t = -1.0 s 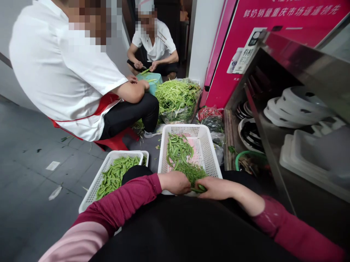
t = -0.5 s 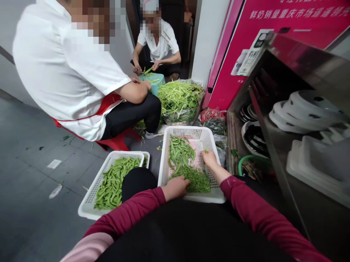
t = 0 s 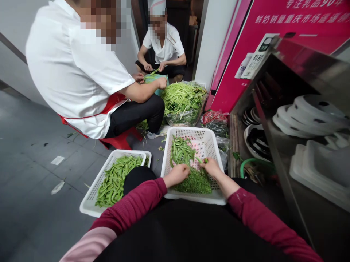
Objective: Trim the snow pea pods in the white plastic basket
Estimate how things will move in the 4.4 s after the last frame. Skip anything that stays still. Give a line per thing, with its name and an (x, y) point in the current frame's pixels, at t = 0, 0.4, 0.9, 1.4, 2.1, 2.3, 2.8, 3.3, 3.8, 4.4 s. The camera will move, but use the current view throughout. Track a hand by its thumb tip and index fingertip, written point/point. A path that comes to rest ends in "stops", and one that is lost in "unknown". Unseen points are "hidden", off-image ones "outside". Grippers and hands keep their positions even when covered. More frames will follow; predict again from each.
handful of green snow pea pods: (207, 163) (204, 174) (215, 174) (205, 177) (203, 165) (202, 162) (207, 177) (219, 192) (201, 179) hidden
left hand: (190, 171)/(190, 175) (196, 171)/(195, 175) (193, 186)/(196, 177) (195, 176)/(193, 182) (193, 194)/(192, 191) (191, 179)/(191, 181) (198, 185)/(196, 188) (189, 181)/(192, 173) (198, 183)/(192, 191) (188, 187)/(190, 189)

